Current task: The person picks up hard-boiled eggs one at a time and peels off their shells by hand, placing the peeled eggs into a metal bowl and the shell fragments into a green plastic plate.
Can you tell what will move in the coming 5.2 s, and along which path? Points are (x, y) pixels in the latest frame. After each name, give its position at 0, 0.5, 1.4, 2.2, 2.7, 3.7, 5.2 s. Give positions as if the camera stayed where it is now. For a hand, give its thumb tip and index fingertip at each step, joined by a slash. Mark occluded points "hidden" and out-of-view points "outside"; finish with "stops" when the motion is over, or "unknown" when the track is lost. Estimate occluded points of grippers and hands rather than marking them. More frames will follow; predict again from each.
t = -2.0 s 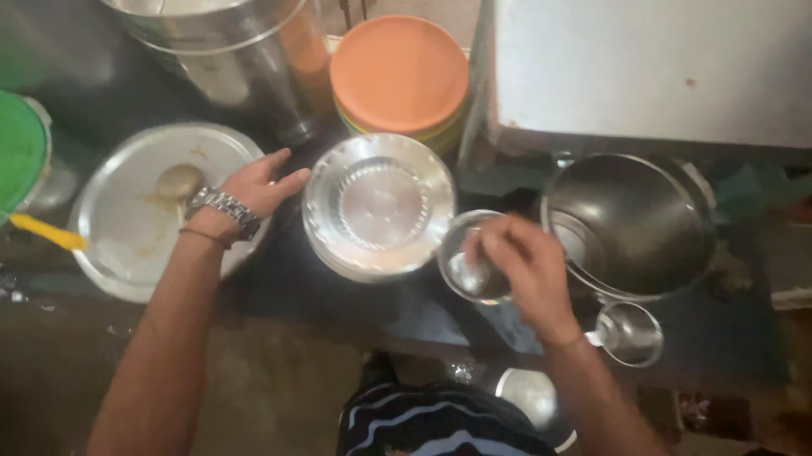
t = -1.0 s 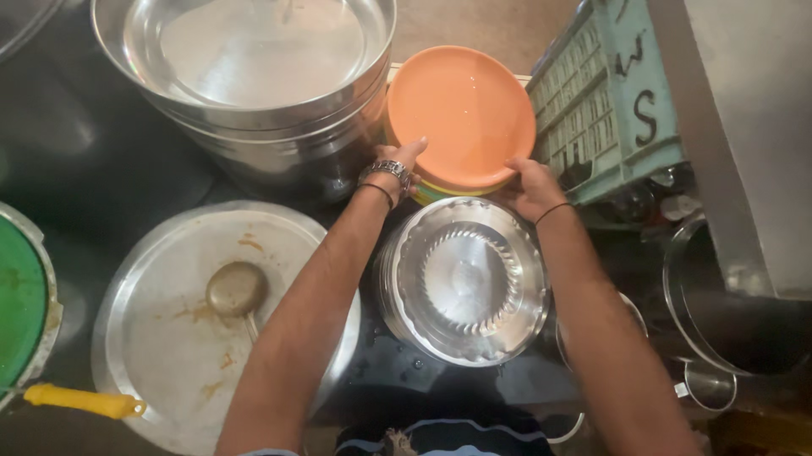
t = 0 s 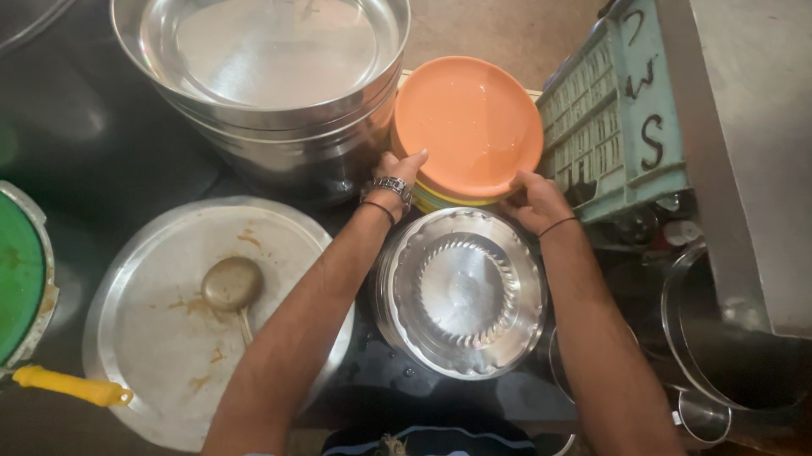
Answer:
green plastic plate: (438, 201) (455, 184) (444, 185) (446, 188) (416, 340) outside outside
stack of orange and yellow plastic plates: (468, 128) (476, 116) (470, 119) (474, 127) (480, 168) (531, 310) hidden
left hand: (426, 151)/(409, 159) (422, 132)/(423, 139) (417, 163)/(414, 158) (419, 170)/(416, 165) (327, 330)/(330, 313) outside outside
right hand: (512, 179)/(507, 172) (518, 164)/(514, 153) (514, 170)/(507, 163) (523, 161)/(507, 149) (525, 203)/(509, 185) outside outside

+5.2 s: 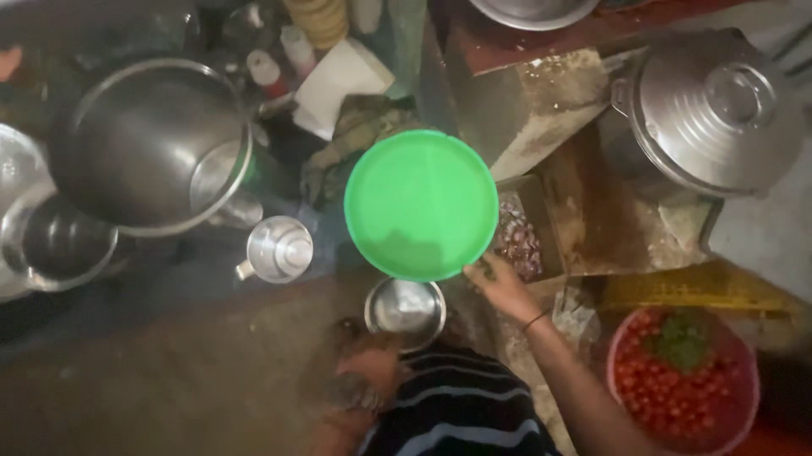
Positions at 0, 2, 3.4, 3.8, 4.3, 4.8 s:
white hard-boiled egg: hidden (622, 70) (526, 113) (486, 146) (457, 181) (425, 216)
right hand: (469, 269)/(472, 253) (613, 73)/(622, 57) (542, 95)/(510, 102) (503, 130)/(472, 138) (463, 166)/(440, 169) (437, 215)/(419, 192)

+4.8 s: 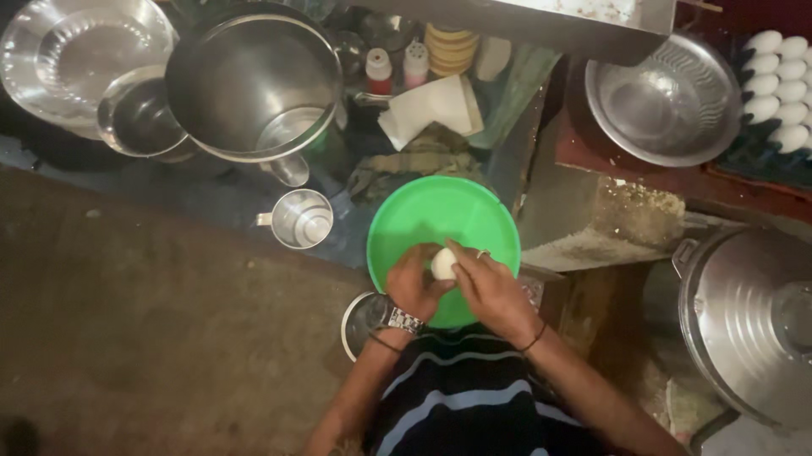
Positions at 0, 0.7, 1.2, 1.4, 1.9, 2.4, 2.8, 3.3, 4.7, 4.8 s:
left hand: (455, 280)/(439, 248) (458, 284)/(443, 245) (460, 287)/(444, 258) (457, 290)/(444, 260) (456, 282)/(431, 252) (455, 286)/(431, 252) (451, 290)/(435, 258) (445, 287)/(426, 233) (437, 274)/(431, 243) (439, 274)/(432, 240)

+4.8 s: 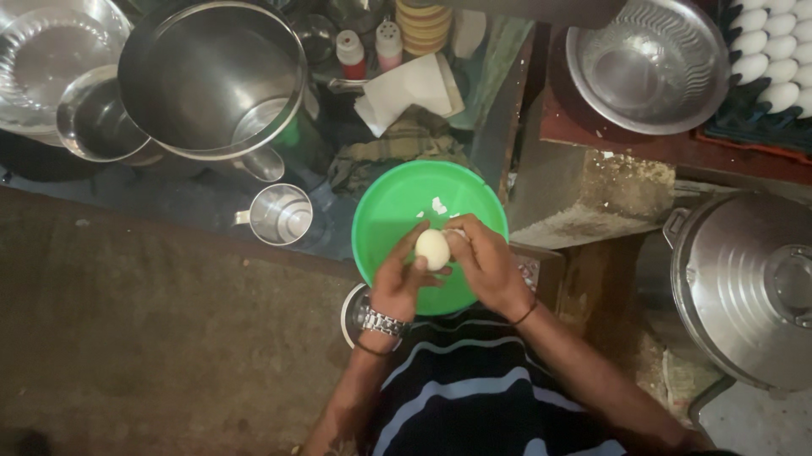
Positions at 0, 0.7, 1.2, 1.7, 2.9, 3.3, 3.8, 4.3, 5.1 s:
white hard-boiled egg: (431, 248) (430, 253) (427, 253) (432, 247) (432, 246) (427, 243) (409, 251) (421, 258) (408, 255)
left hand: (434, 257)/(425, 223) (441, 270)/(429, 227) (439, 269)/(425, 234) (440, 265)/(426, 222) (444, 258)/(417, 227) (437, 260)/(420, 223) (431, 261)/(412, 233) (427, 266)/(421, 239) (382, 241)/(404, 233)
right hand: (448, 238)/(445, 228) (449, 242)/(445, 233) (458, 244)/(446, 218) (447, 240)/(439, 229) (453, 243)/(446, 228) (453, 242)/(452, 228) (470, 232)/(475, 220) (435, 264)/(429, 246) (472, 241)/(465, 230)

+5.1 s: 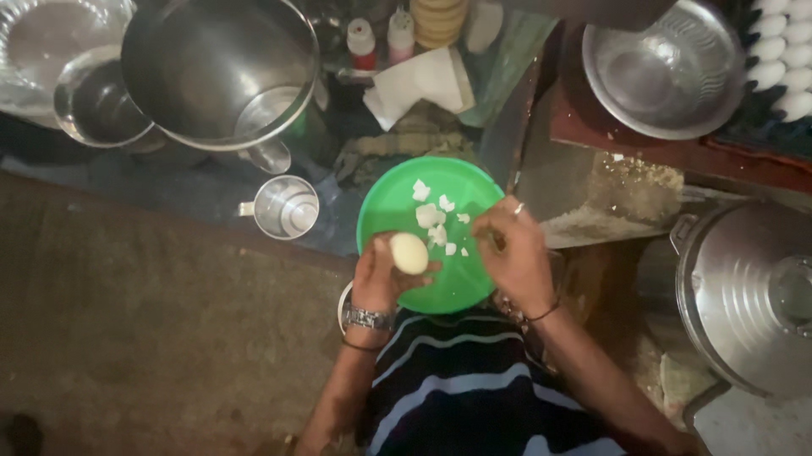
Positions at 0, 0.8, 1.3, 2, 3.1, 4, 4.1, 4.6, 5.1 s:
white hard-boiled egg: (409, 252) (419, 255) (420, 273) (381, 283) (628, 116) (641, 60) stops
white hard-boiled egg: (794, 105) (794, 105) (794, 105) (794, 105) (794, 105) (708, 169) (652, 181) (562, 207) (426, 252)
left hand: (383, 237)/(405, 230) (395, 239)/(422, 238) (405, 246)/(439, 253) (375, 264)/(385, 260) (385, 255)/(377, 240) (365, 285)/(348, 281) (359, 283)/(345, 279) (389, 267)/(381, 255) (440, 272)/(423, 230)
right hand: (473, 239)/(466, 227) (422, 285)/(409, 229) (453, 266)/(431, 247) (472, 257)/(439, 223) (676, 104)/(668, 90) (691, 172)/(713, 157) (645, 187)/(665, 167) (556, 218)/(558, 198) (443, 252)/(433, 234)

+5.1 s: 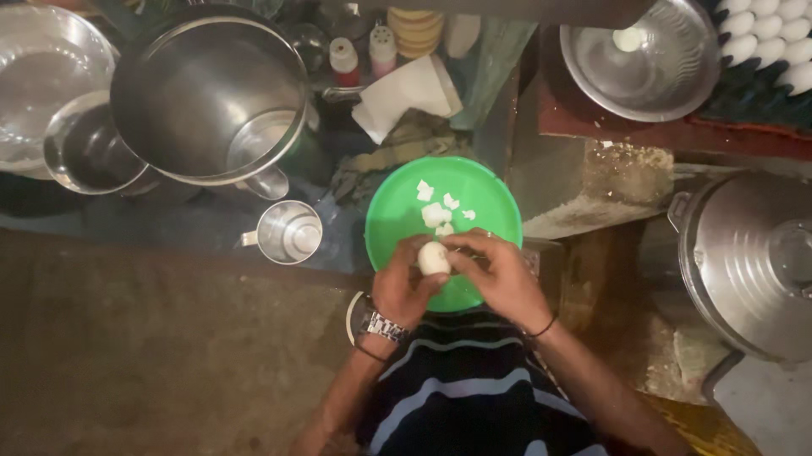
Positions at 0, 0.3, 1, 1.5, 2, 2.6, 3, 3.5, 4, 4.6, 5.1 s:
white hard-boiled egg: (434, 258) (434, 263) (434, 264) (433, 271) (439, 273) (439, 277) (440, 283) (442, 286) (433, 275) (435, 274) (432, 268)
left hand: (449, 277)/(428, 237) (442, 278)/(431, 241) (435, 280)/(430, 243) (453, 284)/(430, 235) (441, 287)/(426, 240) (448, 296)/(429, 240) (437, 299)/(431, 239) (438, 307)/(438, 246) (441, 294)/(431, 252) (456, 287)/(435, 243) (439, 281)/(422, 240)
right hand: (451, 257)/(440, 241) (453, 255)/(439, 239) (453, 256)/(443, 242) (444, 270)/(430, 247) (457, 255)/(446, 246) (448, 264)/(438, 255) (451, 265)/(447, 266) (450, 262)/(450, 263) (458, 251)/(449, 236) (446, 258)/(442, 253) (446, 261)/(439, 248)

